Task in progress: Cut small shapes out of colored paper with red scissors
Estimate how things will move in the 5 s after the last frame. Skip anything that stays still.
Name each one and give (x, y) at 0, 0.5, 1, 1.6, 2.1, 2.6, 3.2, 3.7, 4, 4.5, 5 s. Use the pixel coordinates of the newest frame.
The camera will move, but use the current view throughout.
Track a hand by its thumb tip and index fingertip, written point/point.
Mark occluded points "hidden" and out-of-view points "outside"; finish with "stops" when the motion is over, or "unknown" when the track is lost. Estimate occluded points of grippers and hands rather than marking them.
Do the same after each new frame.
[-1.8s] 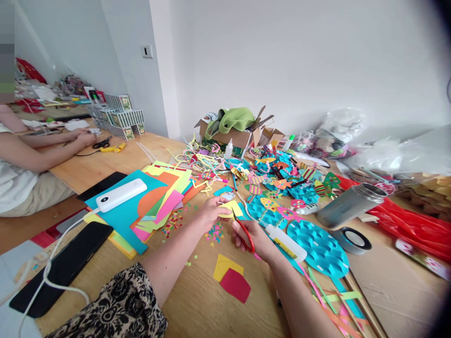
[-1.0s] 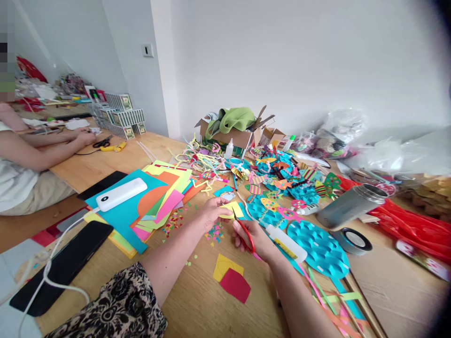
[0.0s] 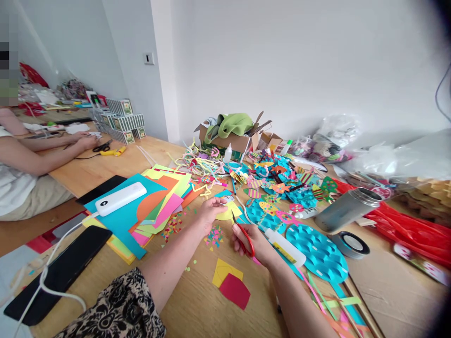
red-handled scissors: (242, 230) (251, 229) (249, 232) stops
light yellow paper piece: (228, 212) (233, 214) (233, 213) (232, 213) (235, 214) (235, 215) (236, 219) stops
left hand: (229, 209)/(226, 203) (234, 214)/(230, 210) (234, 214)/(227, 210) (233, 211)/(227, 209) (238, 212)/(230, 213) (237, 211)/(230, 213) (236, 215)/(232, 217) (238, 215)/(232, 217) (239, 215)/(231, 217) (237, 214)/(229, 216) (235, 214)/(230, 216)
right hand: (228, 226)/(234, 241) (237, 218)/(236, 234) (236, 220)/(234, 238) (237, 223)/(234, 240) (230, 232)/(236, 242) (230, 232)/(237, 242) (229, 241)/(233, 240) (227, 239)/(238, 246) (227, 238)/(239, 249) (226, 239)/(236, 246) (226, 239)/(236, 245)

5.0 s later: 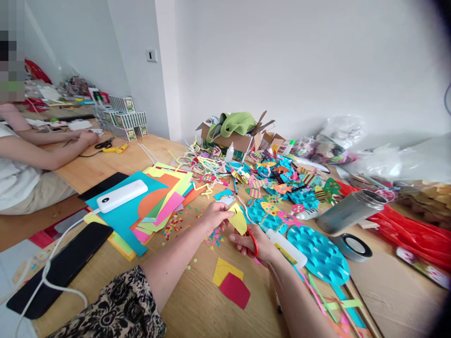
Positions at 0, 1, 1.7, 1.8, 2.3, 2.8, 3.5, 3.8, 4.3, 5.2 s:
right hand: (227, 238)/(237, 244) (227, 237)/(235, 243) (227, 237)/(234, 241) stops

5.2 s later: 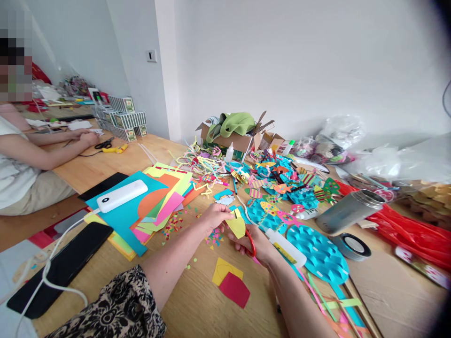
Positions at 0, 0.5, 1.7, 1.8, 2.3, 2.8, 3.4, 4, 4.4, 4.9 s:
light yellow paper piece: (236, 224) (236, 224) (236, 225) (235, 225) (234, 226) (232, 226) (226, 224) stops

